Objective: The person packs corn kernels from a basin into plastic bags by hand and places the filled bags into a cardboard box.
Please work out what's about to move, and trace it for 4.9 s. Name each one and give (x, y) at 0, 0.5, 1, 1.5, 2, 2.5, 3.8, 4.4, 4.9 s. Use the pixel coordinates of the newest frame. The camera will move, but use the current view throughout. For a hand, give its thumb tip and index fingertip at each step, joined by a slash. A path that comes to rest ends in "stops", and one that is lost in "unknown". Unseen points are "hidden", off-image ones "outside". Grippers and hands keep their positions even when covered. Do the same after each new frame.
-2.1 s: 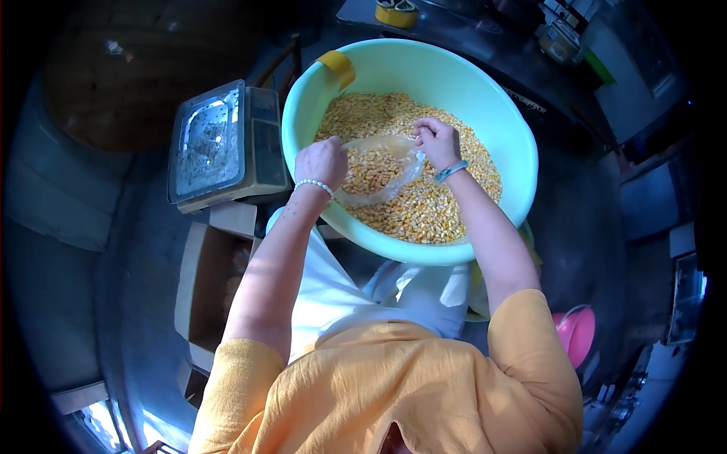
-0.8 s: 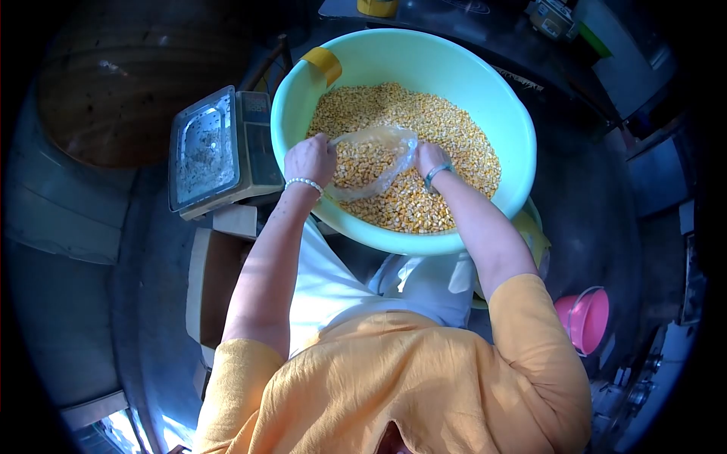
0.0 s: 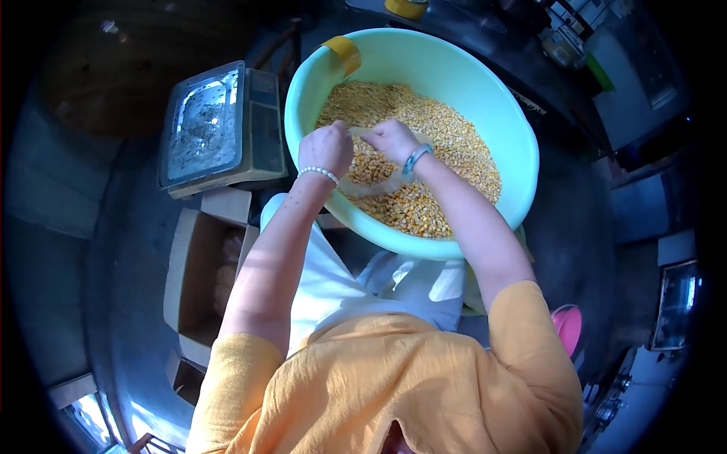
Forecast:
clear plastic bag of corn kernels: (373, 169) (367, 173) (385, 161) (384, 160) (385, 162) (386, 160) (369, 162) (374, 160) (386, 157)
right hand: (361, 136)/(376, 146) (358, 142)/(355, 145) (432, 152)/(428, 151) (420, 168)/(421, 169) (421, 153)/(424, 157) (471, 139)/(465, 142) (378, 133)/(381, 138) (396, 134)/(384, 133) (421, 159)/(424, 156)

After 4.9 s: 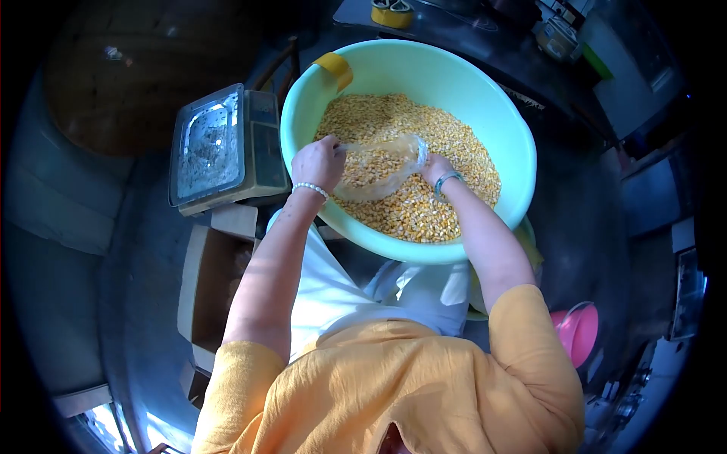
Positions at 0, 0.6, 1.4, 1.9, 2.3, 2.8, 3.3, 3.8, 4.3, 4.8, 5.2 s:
clear plastic bag of corn kernels: (377, 167) (378, 167) (380, 167) (372, 170) (364, 177) (365, 173) (376, 167) (377, 166) (377, 165) (369, 170) (375, 166)
right hand: (418, 166)/(421, 163) (418, 155)/(418, 164) (460, 135)/(454, 140) (402, 125)/(403, 137) (344, 151)/(349, 156) (365, 141)/(359, 142) (432, 165)/(433, 163) (412, 169)/(420, 171) (423, 160)/(429, 165) (376, 146)/(388, 150) (331, 156)/(333, 151)

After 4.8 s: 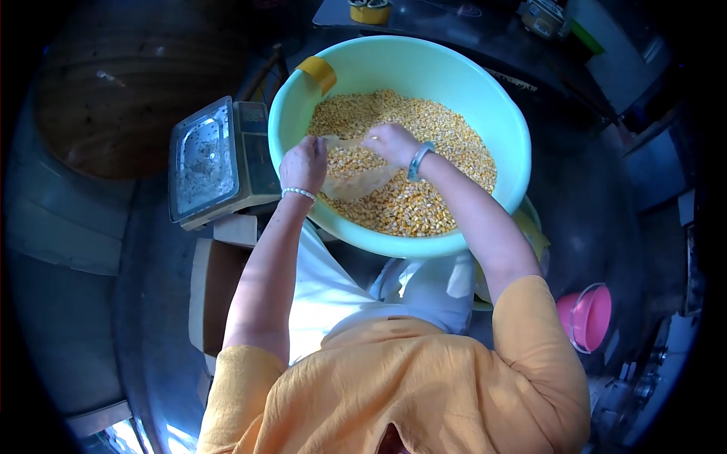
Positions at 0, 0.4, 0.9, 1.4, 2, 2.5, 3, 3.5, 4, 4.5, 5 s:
right hand: (361, 144)/(374, 147) (321, 159)/(323, 153) (362, 134)/(355, 138) (415, 161)/(417, 163) (399, 167)/(409, 171) (400, 168)/(409, 172) (407, 158)/(414, 164) (341, 144)/(354, 146) (365, 148)/(366, 149) (422, 152)/(418, 151) (394, 173)/(399, 172)

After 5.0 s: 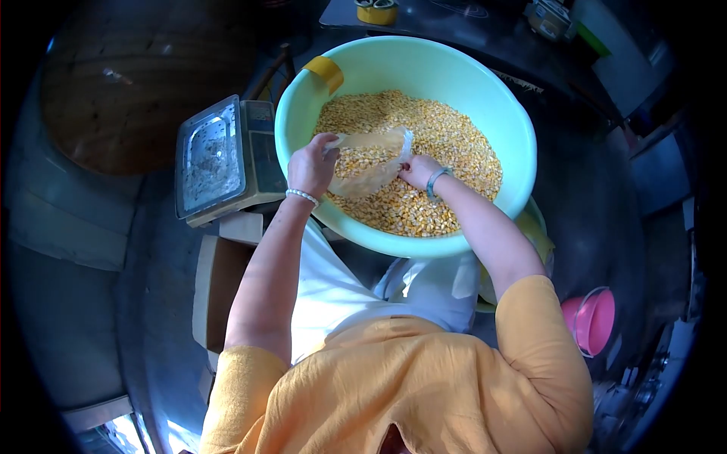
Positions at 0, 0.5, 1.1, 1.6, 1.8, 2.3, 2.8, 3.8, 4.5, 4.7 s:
clear plastic bag of corn kernels: (369, 162) (369, 162) (369, 163) (352, 177) (351, 179) (364, 164) (368, 164) (359, 147) (365, 156) (367, 155)
left hand: (335, 150)/(332, 139) (337, 151)/(330, 140) (332, 145)/(325, 147) (325, 143)/(320, 142) (324, 143)/(320, 141) (330, 146)/(324, 142) (333, 147)/(327, 146) (303, 115)/(301, 118) (328, 148)/(332, 161) (330, 150)/(333, 162)
right hand: (400, 173)/(405, 172) (404, 170)/(411, 173) (411, 145)/(418, 153) (335, 158)/(350, 160) (342, 154)/(348, 156) (399, 131)/(400, 124) (399, 146)/(405, 148) (417, 96)/(413, 89) (397, 176)/(400, 169) (399, 177)/(404, 174)

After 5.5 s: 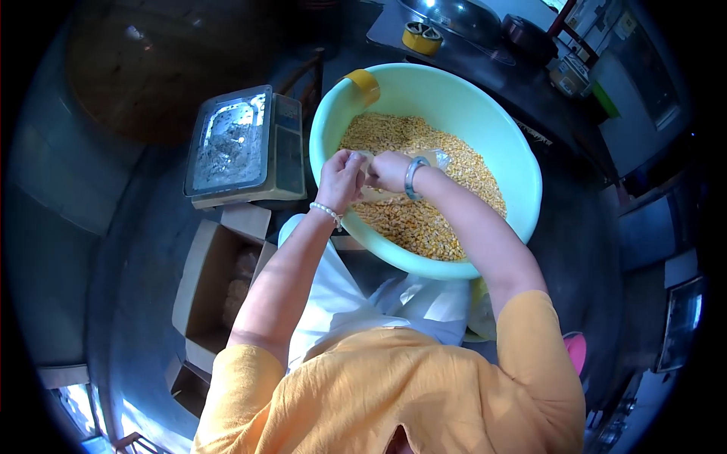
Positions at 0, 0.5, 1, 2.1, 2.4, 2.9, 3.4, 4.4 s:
clear plastic bag of corn kernels: (384, 190) (385, 183) (396, 184) (402, 183) (411, 188) (362, 108) (224, 122) (231, 130)
left hand: (360, 153)/(365, 162) (361, 155)/(364, 165) (373, 167)/(366, 174) (398, 146)/(390, 127) (412, 160)/(403, 144) (288, 27)/(297, 22) (170, 106)/(170, 98) (291, 168)/(288, 158)
right hand: (369, 183)/(380, 180) (383, 158)/(380, 159) (423, 172)/(425, 173) (421, 138)/(412, 136) (419, 151)/(412, 141) outside (232, 47)/(229, 47) (357, 193)/(352, 192)

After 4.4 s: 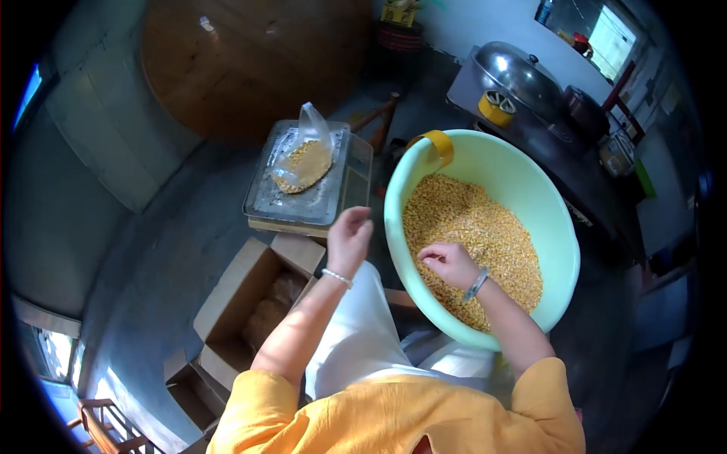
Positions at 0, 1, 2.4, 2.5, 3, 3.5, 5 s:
left hand: (370, 223)/(368, 212) (475, 259)/(455, 262) (325, 206)/(317, 197) (371, 215)/(364, 197) (436, 270)/(433, 267) stops
right hand: (427, 261)/(421, 258) (449, 278)/(447, 272) (449, 265)/(446, 263) stops

